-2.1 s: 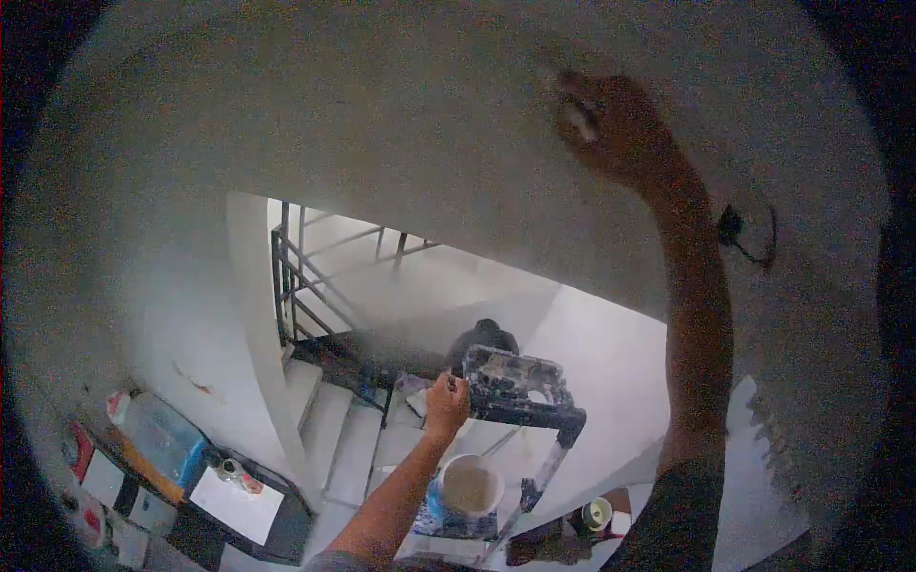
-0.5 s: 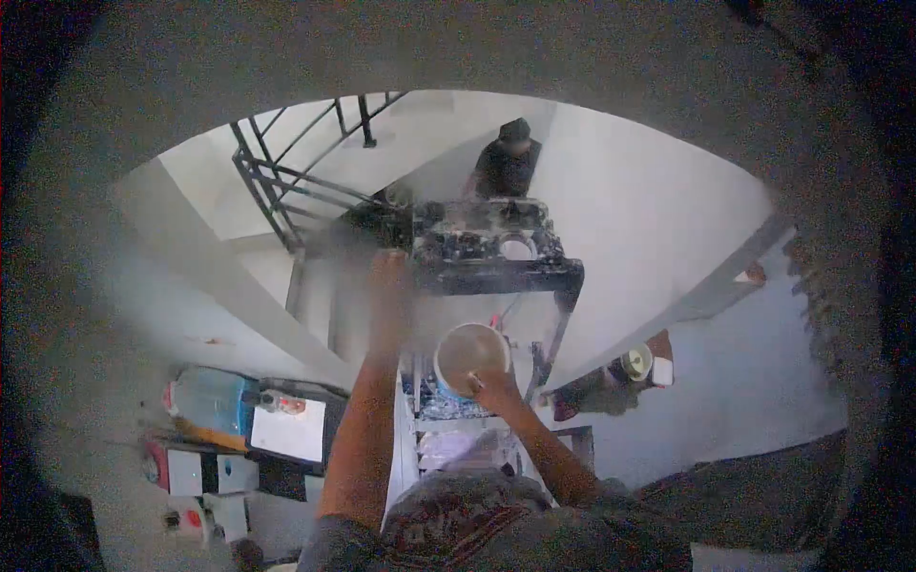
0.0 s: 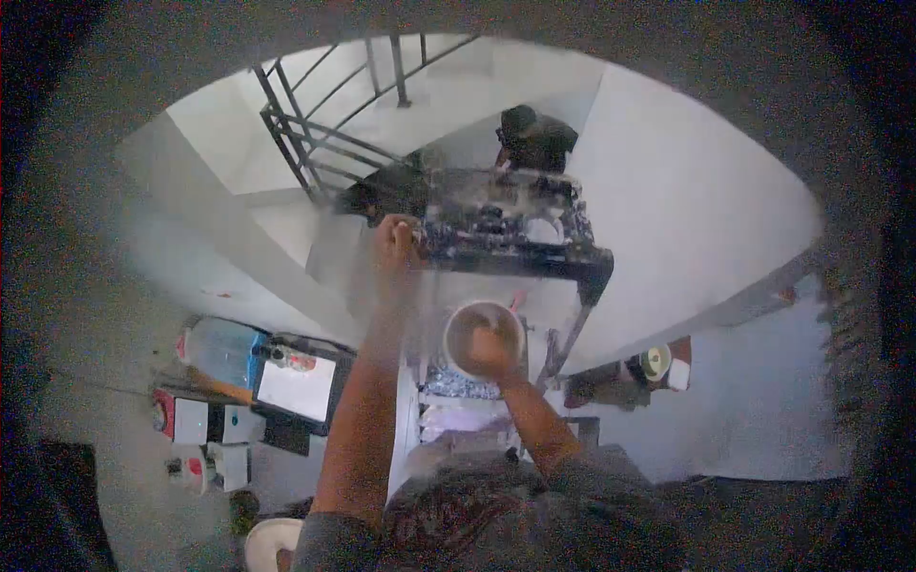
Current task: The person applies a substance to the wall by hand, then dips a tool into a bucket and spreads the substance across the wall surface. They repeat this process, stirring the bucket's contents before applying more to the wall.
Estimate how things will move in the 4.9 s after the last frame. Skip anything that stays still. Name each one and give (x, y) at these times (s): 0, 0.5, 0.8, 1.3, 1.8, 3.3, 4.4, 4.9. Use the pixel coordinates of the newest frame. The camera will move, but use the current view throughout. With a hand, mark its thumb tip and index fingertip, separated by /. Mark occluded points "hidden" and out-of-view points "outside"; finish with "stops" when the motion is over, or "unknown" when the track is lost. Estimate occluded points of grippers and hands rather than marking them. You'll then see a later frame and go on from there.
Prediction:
small pale paintbrush: (492, 329) (509, 356) (502, 356) (516, 356) (493, 326) (506, 357) (514, 353) (513, 353)
right hand: (474, 352)/(480, 350) (514, 363)/(516, 358) (516, 370)/(511, 366) (521, 369)/(526, 356) (478, 347)/(485, 349) (525, 374)/(518, 369) (534, 363)/(528, 357) (531, 361)/(527, 357)

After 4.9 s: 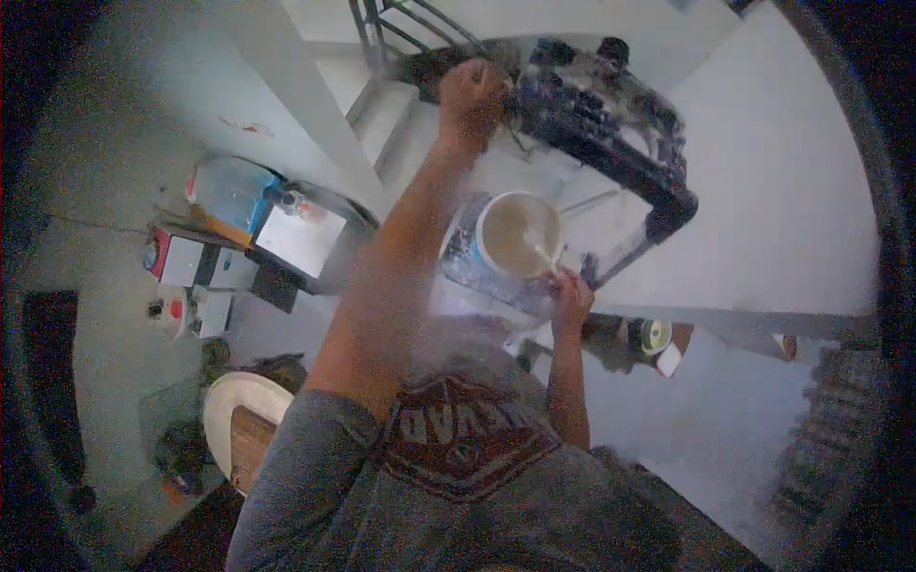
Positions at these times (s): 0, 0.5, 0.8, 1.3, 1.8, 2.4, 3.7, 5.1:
small pale paintbrush: (548, 259) (565, 267) (606, 256) hidden hidden hidden hidden hidden
left hand: (495, 65)/(493, 76) (491, 67)/(493, 80) (497, 72)/(493, 81) (510, 88)/(498, 92) (510, 92)/(502, 98) (513, 83)/(502, 92) (507, 85)/(503, 93) (508, 90)/(503, 98)
right hand: (565, 275)/(560, 270) (594, 286)/(577, 273) (636, 280)/(614, 268) unknown

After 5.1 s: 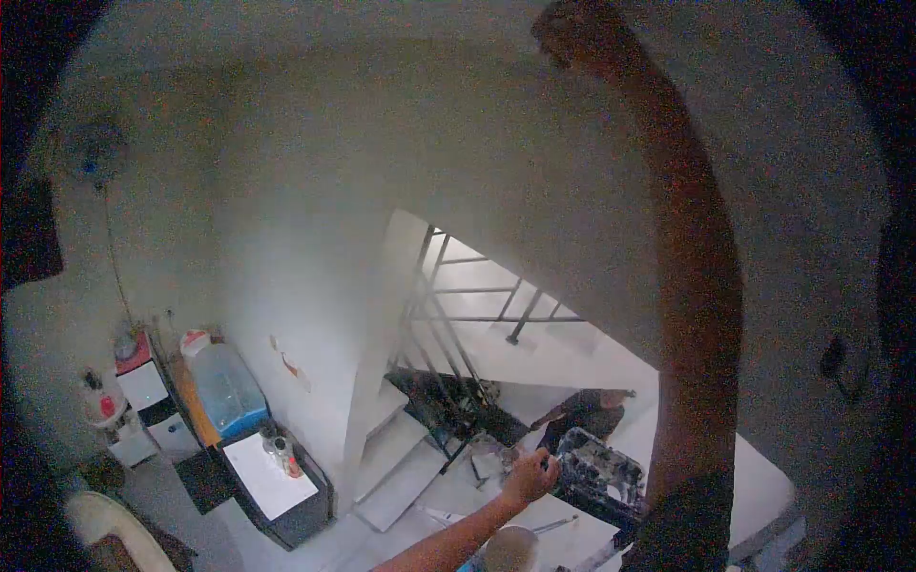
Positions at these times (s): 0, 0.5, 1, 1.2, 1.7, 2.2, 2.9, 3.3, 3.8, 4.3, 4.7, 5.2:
small pale paintbrush: (550, 43) (602, 37) (555, 34) (579, 32) (597, 57) (648, 91) (548, 64) (571, 80) (623, 113) (516, 232) (533, 214) (537, 204)
right hand: (535, 33)/(546, 28) (591, 27)/(608, 25) (561, 34)/(582, 17) (565, 39)/(591, 31) (626, 58)/(644, 45) (630, 84)/(652, 72) (541, 75)/(559, 57) (578, 79)/(595, 56) (606, 119)/(614, 98) (504, 272)/(522, 259) (524, 231)/(542, 219) (520, 203)/(539, 183)

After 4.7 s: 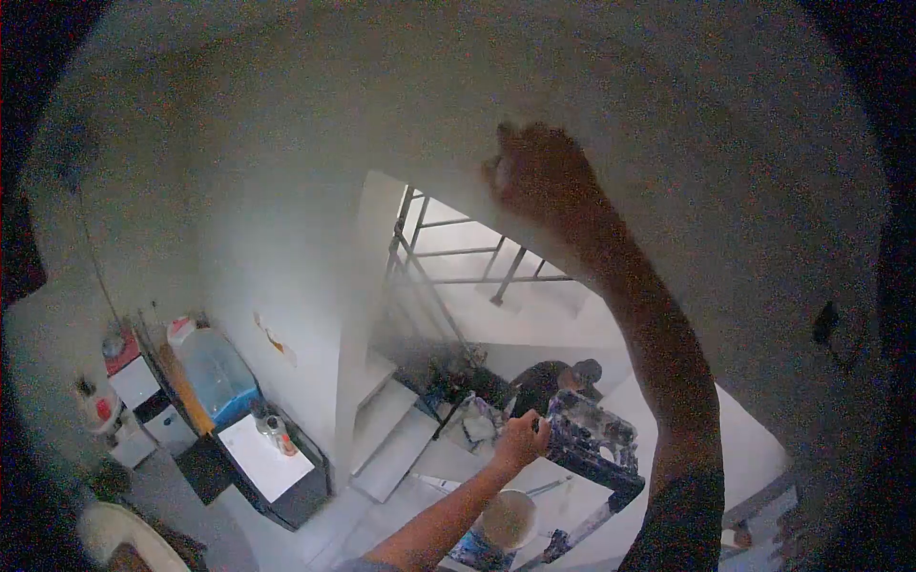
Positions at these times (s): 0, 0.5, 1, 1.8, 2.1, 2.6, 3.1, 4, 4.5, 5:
small pale paintbrush: (501, 147) (506, 136) (567, 81) (546, 101) (482, 206) (513, 199) (534, 160) (503, 168) (487, 229) (524, 125)
right hand: (492, 165)/(512, 152) (486, 136)/(508, 115) (544, 84)/(559, 56) (528, 142)/(532, 120) (467, 260)/(477, 247) (502, 262)/(511, 242) (524, 199)/(535, 181) (495, 211)/(510, 202) (476, 280)/(487, 258) (509, 122)/(514, 86)

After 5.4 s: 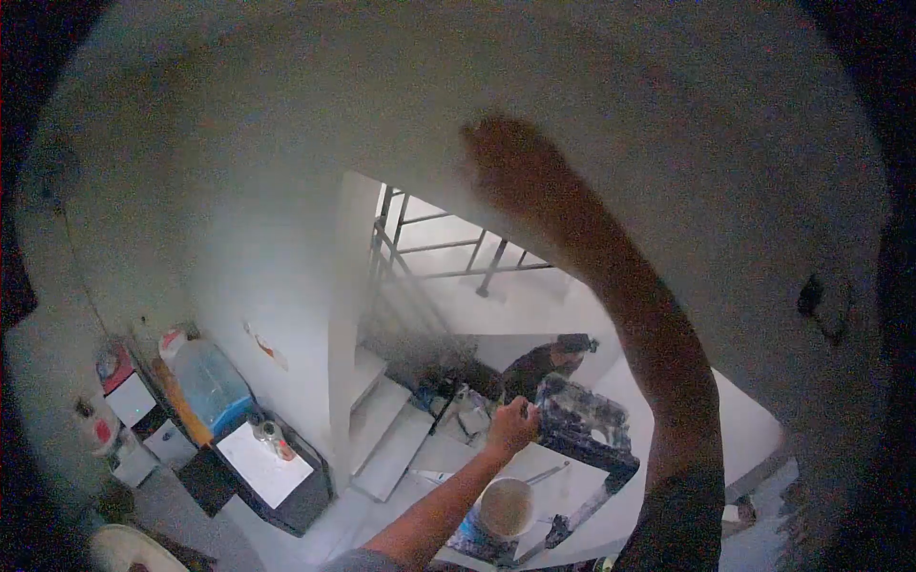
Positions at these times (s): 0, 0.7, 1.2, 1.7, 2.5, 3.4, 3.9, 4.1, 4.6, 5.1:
small pale paintbrush: (472, 129) (487, 184) (478, 150) (484, 189) (492, 220) (479, 313) (574, 505) (532, 514) (513, 503) (527, 521)
left hand: (536, 409)/(526, 410) (532, 408)/(523, 409) (535, 404)/(527, 409) (537, 407)/(529, 408) (541, 407)/(533, 410) (543, 413)/(536, 405) (517, 410)/(511, 410) (521, 405)/(516, 408) (506, 415)/(497, 396) (499, 408)/(497, 385)
right hand: (469, 172)/(478, 156) (476, 222)/(487, 195) (466, 177)/(481, 158) (453, 232)/(466, 218) (462, 264)/(471, 246) (460, 339)/(461, 319) (583, 494)/(574, 502) (537, 516)/(535, 515) (503, 507)/(508, 496) (524, 524)/(526, 516)

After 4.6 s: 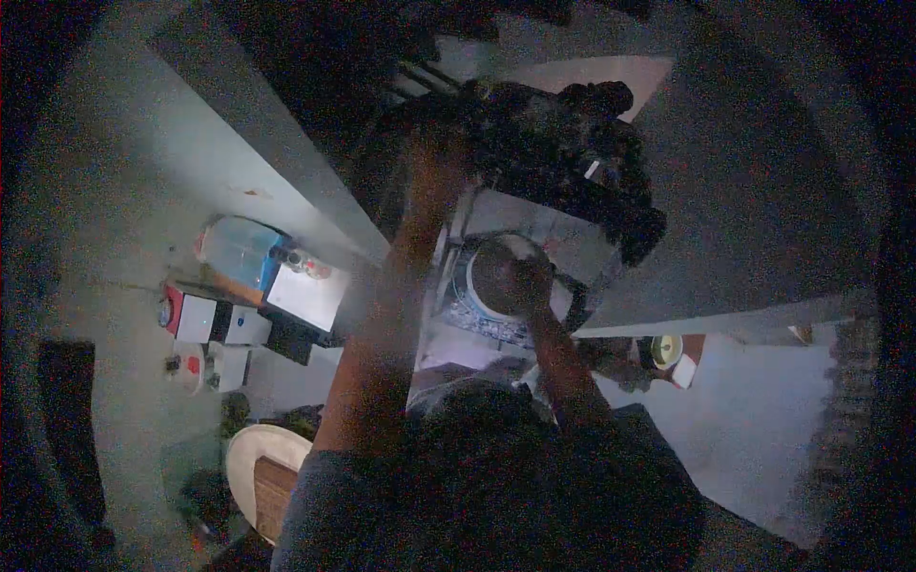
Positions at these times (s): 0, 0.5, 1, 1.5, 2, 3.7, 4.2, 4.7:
small pale paintbrush: (518, 269) (541, 293) (540, 311) (544, 314) (546, 313) (563, 288) outside hidden
left hand: (457, 148)/(442, 126) (458, 142)/(448, 114) (448, 164)/(453, 139) (450, 160)/(436, 138) (474, 141)/(472, 150) (474, 144)/(470, 149) (477, 142)/(471, 142) (480, 146)/(470, 138)
right hand: (504, 276)/(511, 259) (536, 297)/(539, 286) (546, 309)/(539, 303) (550, 315)/(546, 310) (555, 313)/(544, 311) (593, 305)/(574, 286) (492, 35)/outside unknown

